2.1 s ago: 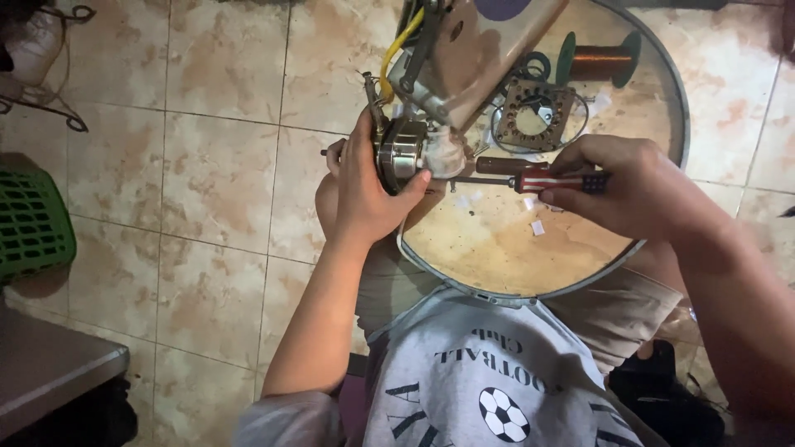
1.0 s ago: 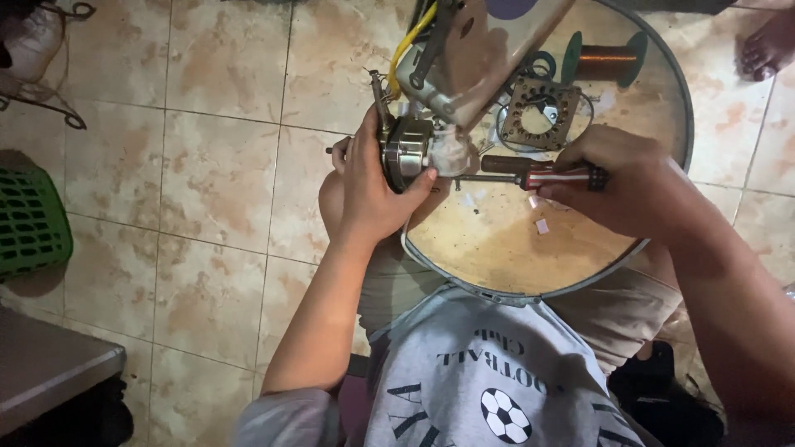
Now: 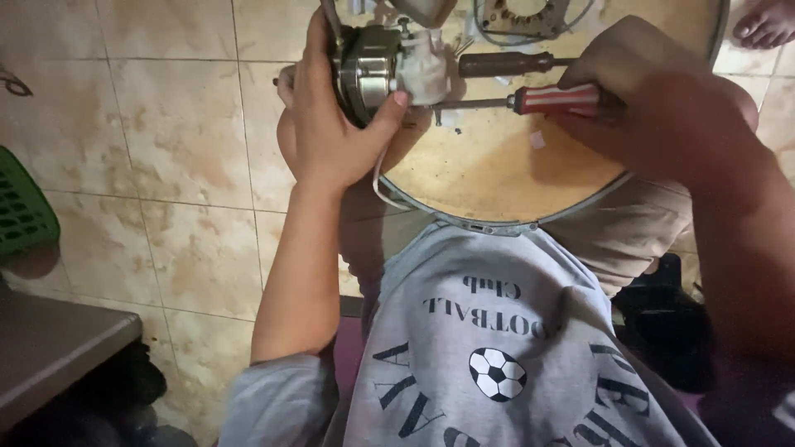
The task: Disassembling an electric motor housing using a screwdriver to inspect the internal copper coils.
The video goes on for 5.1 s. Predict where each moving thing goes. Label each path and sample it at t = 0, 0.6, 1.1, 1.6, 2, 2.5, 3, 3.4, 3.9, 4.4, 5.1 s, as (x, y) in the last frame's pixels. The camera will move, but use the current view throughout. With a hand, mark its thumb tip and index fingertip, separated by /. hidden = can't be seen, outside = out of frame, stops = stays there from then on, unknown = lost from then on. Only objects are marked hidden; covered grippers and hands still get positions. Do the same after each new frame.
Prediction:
screwdriver with stars-and-stripes handle: (532, 101) (537, 96) (529, 103) (532, 94) (531, 97) (547, 77) (539, 84) (539, 85) (544, 83) (547, 82) (546, 89)
left hand: (405, 99)/(322, 18) (403, 99)/(318, 26) (408, 101)/(323, 28) stops
right hand: (570, 115)/(576, 91) (573, 101)/(565, 73) (558, 116)/(569, 86) (572, 113)/(582, 82) (565, 122)/(583, 84) (593, 106)/(592, 66) (572, 95)/(586, 75) (572, 109)/(586, 75) (567, 106)/(569, 69) (580, 98)/(589, 63) (583, 122)/(606, 85)

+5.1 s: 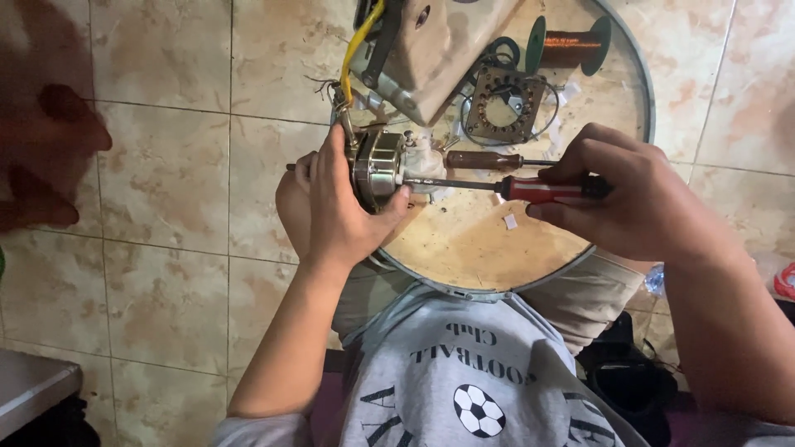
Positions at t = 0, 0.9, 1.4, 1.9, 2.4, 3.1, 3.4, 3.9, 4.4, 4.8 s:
metal electric fan motor with white gearbox: (383, 166) (390, 169) (402, 178) (405, 182) (406, 175) (407, 177) (405, 177) (405, 178) (406, 183) (400, 178)
screwdriver with stars-and-stripes handle: (517, 189) (490, 184) (488, 187) (485, 190) stops
left hand: (407, 191)/(339, 128) (420, 212)/(350, 135) (438, 214)/(373, 145) (448, 211)/(387, 149) (435, 205)/(394, 149) (436, 204)/(393, 141) (437, 201)/(391, 141) (434, 207)/(392, 140) (434, 231)/(379, 135) (444, 214)/(378, 136)
right hand: (545, 214)/(560, 188) (492, 200)/(506, 179) (485, 179)/(489, 165) (437, 162)/(438, 148) (442, 175)/(438, 142) (442, 186)/(440, 144) (439, 172)/(437, 142) (443, 162)/(441, 138) (454, 208)/(463, 164) (438, 166)/(432, 137)

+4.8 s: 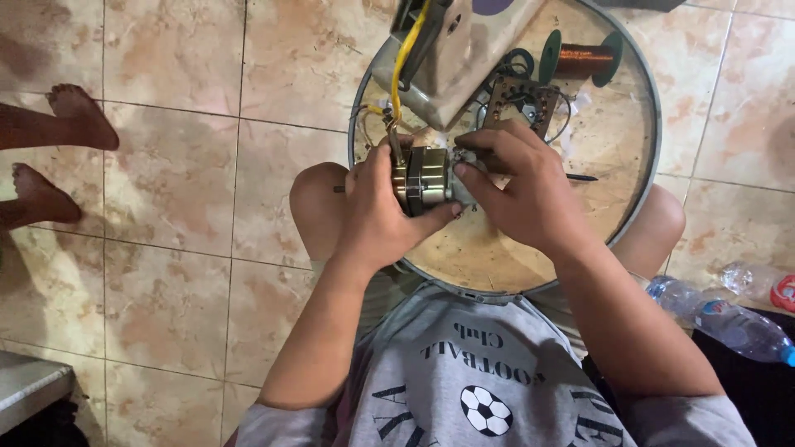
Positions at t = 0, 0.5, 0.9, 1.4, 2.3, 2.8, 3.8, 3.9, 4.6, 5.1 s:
left hand: (468, 213)/(407, 136) (465, 211)/(407, 141) (460, 228)/(410, 139) (467, 222)/(412, 142) (473, 213)/(410, 135) (467, 222)/(406, 135) (432, 241)/(394, 155) (429, 243)/(395, 148) (376, 201)/(373, 177) (369, 198)/(366, 176)
right hand: (464, 167)/(461, 139) (459, 159)/(461, 136) (474, 205)/(484, 150) (478, 206)/(487, 157) (498, 205)/(503, 178) (495, 210)/(503, 178) (470, 209)/(488, 164) stops

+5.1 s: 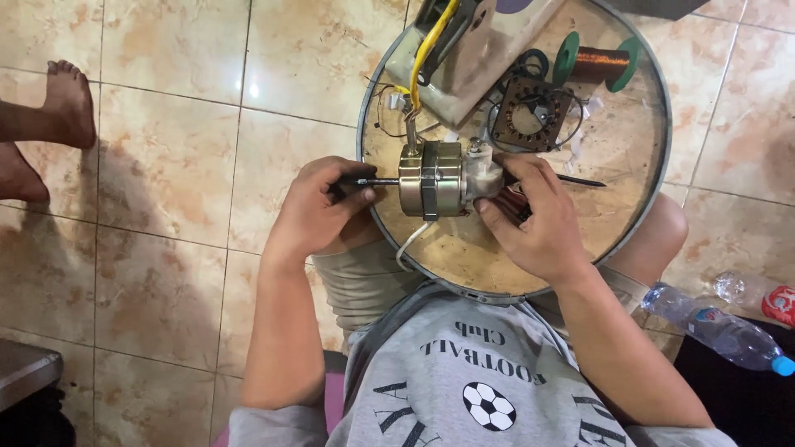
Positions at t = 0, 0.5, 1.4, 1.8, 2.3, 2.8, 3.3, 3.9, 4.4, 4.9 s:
left hand: (375, 192)/(373, 169) (469, 182)/(409, 127) (477, 208)/(409, 118) (463, 218)/(410, 120) (468, 213)/(405, 117) (466, 212)/(405, 119) (479, 212)/(394, 128) (482, 217)/(404, 125) (475, 219)/(406, 132) (475, 215)/(405, 129)
right hand: (479, 202)/(501, 165) (479, 205)/(502, 165) (498, 116)/(524, 23) (458, 78)/outside (446, 82)/outside (455, 90)/outside (505, 216)/(518, 181) (494, 209)/(515, 187) (494, 209)/(513, 191) (521, 222)/(539, 192)

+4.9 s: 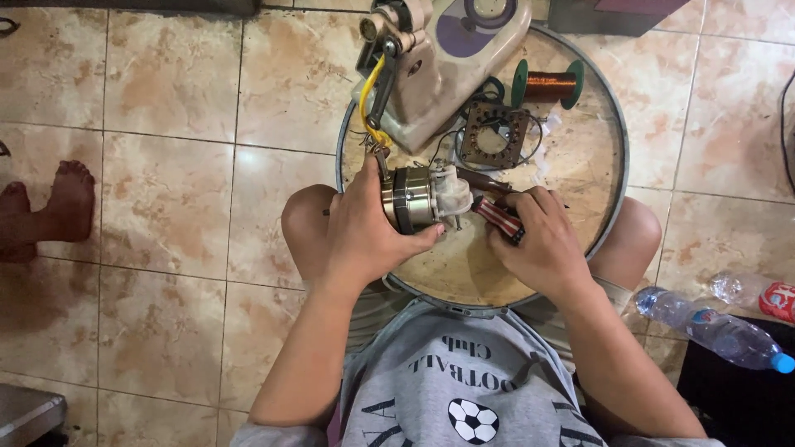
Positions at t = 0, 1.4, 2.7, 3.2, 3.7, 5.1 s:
metal electric fan motor with white gearbox: (414, 199) (419, 199) (416, 202) (415, 201) (413, 195) (413, 225)
screwdriver with stars-and-stripes handle: (491, 212) (511, 203) (487, 196) (486, 197) (487, 201) (514, 199)
left hand: (442, 232)/(375, 157) (445, 231)/(384, 157) (391, 160)/(374, 140) (386, 158)/(370, 139) (438, 224)/(379, 165) (424, 270)/(392, 194)
right hand: (495, 235)/(508, 206) (526, 214)/(512, 195) (450, 206)/(467, 177) (449, 208)/(469, 178) (450, 211)/(472, 178) (514, 221)/(520, 186)

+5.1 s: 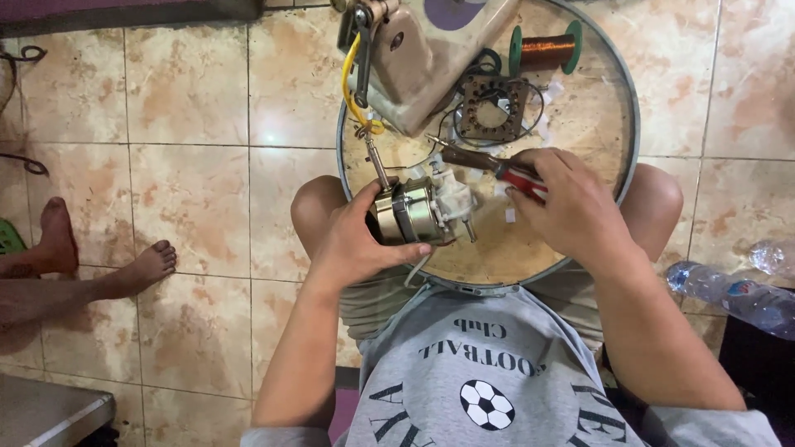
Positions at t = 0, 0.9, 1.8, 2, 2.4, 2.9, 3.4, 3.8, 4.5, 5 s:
metal electric fan motor with white gearbox: (412, 212) (423, 208) (428, 208) (432, 205) (427, 203) (432, 203) (430, 199) (428, 205) stops
screwdriver with stars-and-stripes handle: (513, 178) (494, 152) (512, 152) stops
left hand: (425, 256)/(390, 184) (440, 248)/(394, 183) (441, 251)/(387, 178) (425, 249)/(386, 180) (445, 240)/(387, 176) (445, 238)/(392, 178) (436, 237)/(386, 176) (427, 260)/(387, 174) (429, 248)/(391, 174) (427, 247)/(392, 173)
right hand: (516, 200)/(519, 164) (498, 167)/(501, 146) (491, 222)/(474, 169) (464, 248)/(452, 175) (452, 238)/(445, 172) (455, 238)/(449, 172) (457, 235)/(454, 167) (453, 236)/(457, 175) stops

